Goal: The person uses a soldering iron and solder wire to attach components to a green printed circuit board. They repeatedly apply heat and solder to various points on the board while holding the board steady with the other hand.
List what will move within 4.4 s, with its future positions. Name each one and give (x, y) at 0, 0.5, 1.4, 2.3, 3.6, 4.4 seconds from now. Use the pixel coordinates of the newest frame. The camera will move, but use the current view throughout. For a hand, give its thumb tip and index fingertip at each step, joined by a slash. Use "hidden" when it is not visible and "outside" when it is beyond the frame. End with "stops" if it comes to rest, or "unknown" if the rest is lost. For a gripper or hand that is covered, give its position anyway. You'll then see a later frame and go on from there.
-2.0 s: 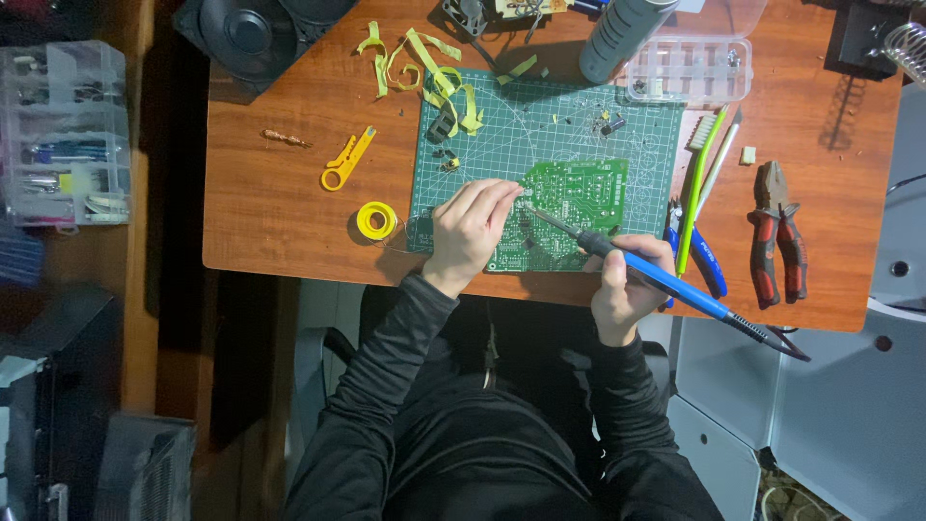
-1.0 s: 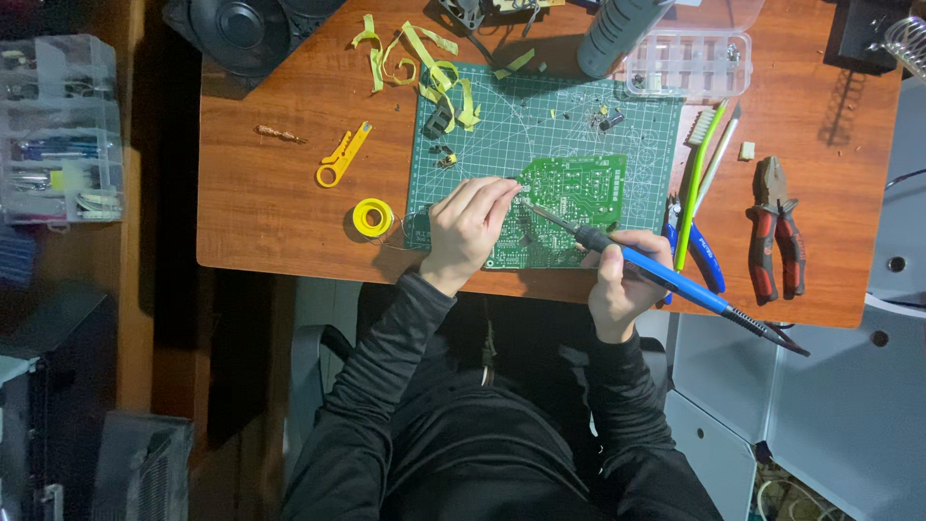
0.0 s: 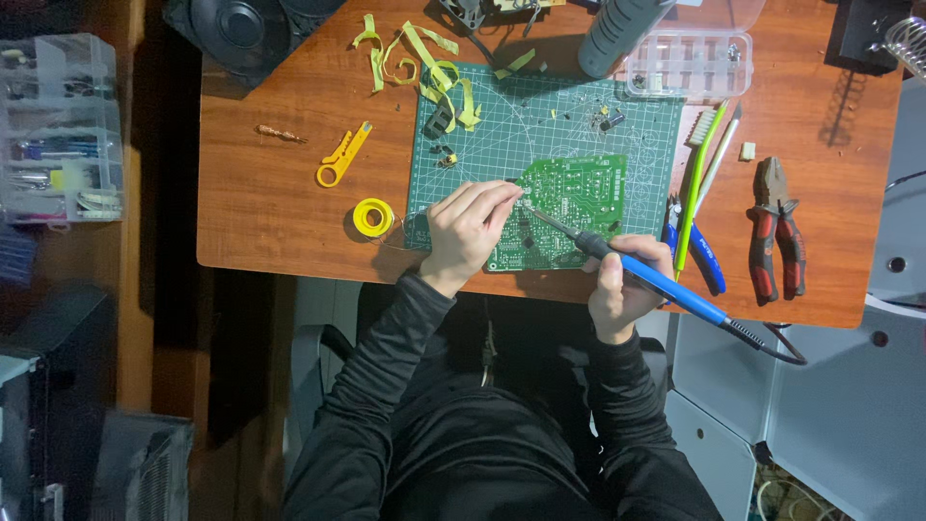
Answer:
blue soldering iron: (647, 274) (647, 272) (655, 266) (659, 264) (658, 260) (659, 254)
left hand: (514, 192)/(519, 191) (516, 192)/(520, 194) (517, 190)/(519, 193) (516, 205)/(518, 209) (515, 215)/(523, 215) (514, 213)/(523, 213)
right hand: (607, 253)/(613, 247) (604, 251)/(610, 243) (612, 243)/(614, 241) (623, 244)/(623, 240) (624, 239)/(622, 235) (635, 234)/(629, 226)

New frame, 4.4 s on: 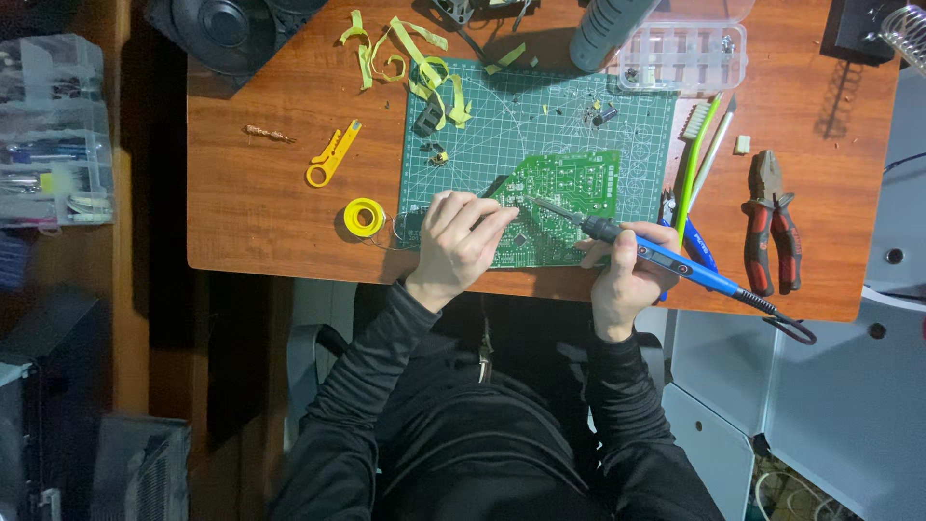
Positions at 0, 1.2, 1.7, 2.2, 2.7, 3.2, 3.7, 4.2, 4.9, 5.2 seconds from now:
left hand: (506, 212)/(515, 212) (498, 211)/(512, 211) (505, 209)/(505, 209) (508, 208)/(506, 208) (508, 209)/(505, 209) (505, 209)/(503, 213) (499, 206)/(497, 208) stops

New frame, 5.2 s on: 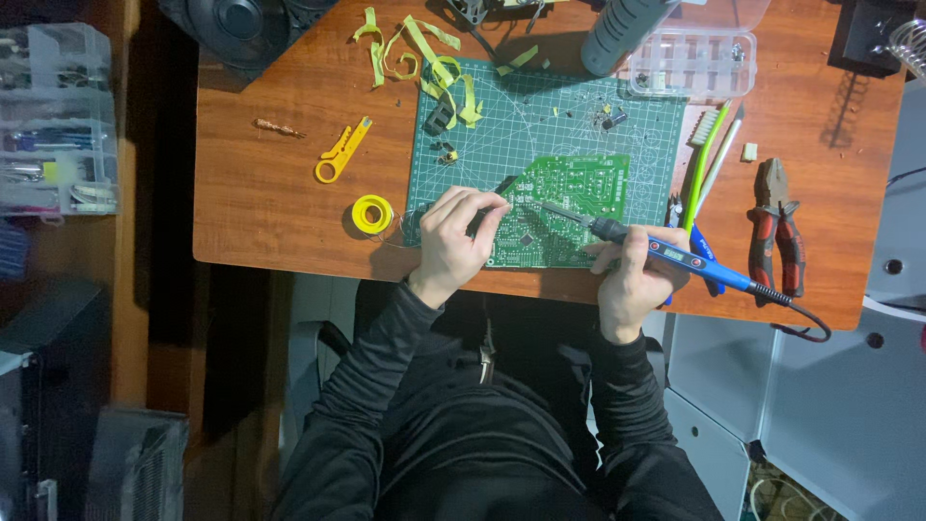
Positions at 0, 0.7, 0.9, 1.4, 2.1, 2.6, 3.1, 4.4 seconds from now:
blue soldering iron: (661, 250) (653, 270) (649, 273) (648, 274) (660, 262) (661, 253) stops
left hand: (505, 203)/(505, 203) (508, 207)/(508, 207) (510, 209)/(509, 207) (515, 211)/(511, 210) (513, 209)/(514, 209) (514, 215)/(517, 215) stops
right hand: (639, 224)/(633, 226) (615, 249)/(623, 243) (614, 254)/(625, 245) (613, 259)/(625, 249) (624, 244)/(626, 244) (648, 236)/(632, 248) (653, 233)/(636, 246) (656, 232)/(638, 246)

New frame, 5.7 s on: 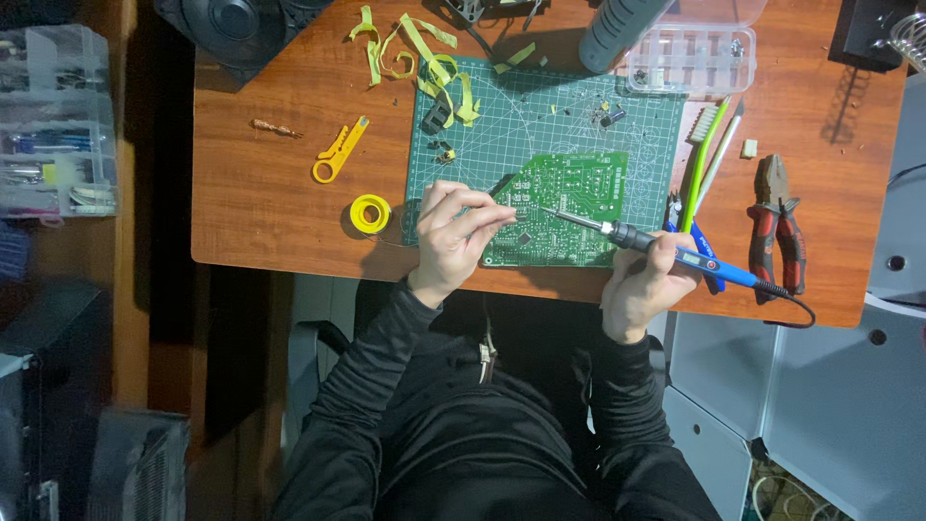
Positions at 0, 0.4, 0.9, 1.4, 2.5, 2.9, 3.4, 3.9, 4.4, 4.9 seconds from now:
thin solder wire: (521, 211) (519, 207) (516, 198) (504, 208) (501, 208) (513, 206) (509, 200) stops
left hand: (510, 214)/(513, 211) (506, 210)/(511, 206) (504, 205)/(515, 196) (498, 206)/(496, 203) (497, 213)/(484, 223) (504, 209)/(503, 207) (503, 200)/(502, 206) stops
right hand: (670, 236)/(649, 245) (679, 232)/(649, 245) (665, 228)/(643, 246) (652, 235)/(638, 238) (650, 234)/(637, 239) (652, 236)/(638, 239) (640, 238)/(638, 232) stops

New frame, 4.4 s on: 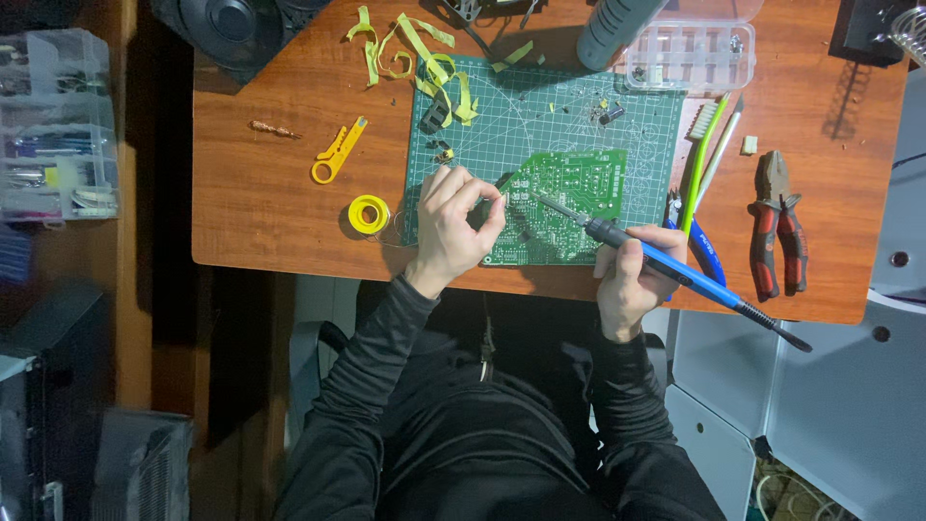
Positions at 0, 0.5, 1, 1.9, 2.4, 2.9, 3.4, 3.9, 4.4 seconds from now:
blue soldering iron: (655, 259) (657, 259) (660, 258) (657, 262) (659, 258) (667, 248) (676, 244) (679, 247) (672, 255)
thin solder wire: (508, 198) (507, 198) (513, 201) (508, 199) (473, 168) (409, 218) stops
left hand: (501, 200)/(495, 205) (498, 200)/(494, 206) (503, 202)/(503, 204) (496, 202)/(502, 202) (465, 173)/(468, 163) (479, 223)/(472, 219) (489, 219)/(481, 220) (498, 223)/(494, 217) (503, 231)/(495, 215)
right hand: (632, 239)/(629, 235) (635, 238)/(631, 234) (629, 238)/(625, 236) (631, 243)/(629, 239) (643, 237)/(631, 226) (671, 241)/(645, 231) (698, 241)/(658, 227) (699, 239)/(660, 231) (661, 242)/(657, 230)

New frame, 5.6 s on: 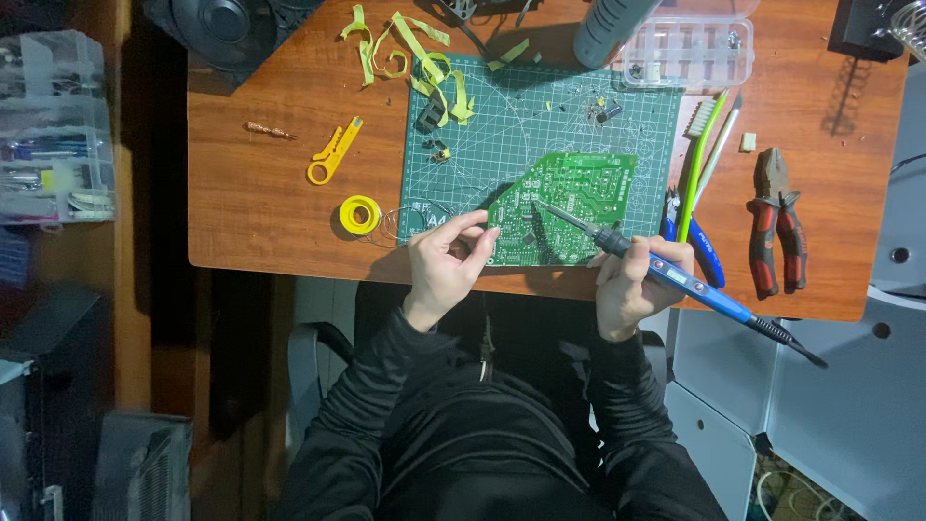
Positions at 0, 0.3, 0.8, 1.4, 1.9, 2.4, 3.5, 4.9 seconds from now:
right hand: (633, 240)/(630, 246) (630, 238)/(626, 242) (631, 241)/(629, 245) (641, 242)/(635, 241) (636, 235)/(634, 241) (645, 230)/(639, 236) (662, 236)/(646, 245) (656, 240)/(644, 247)

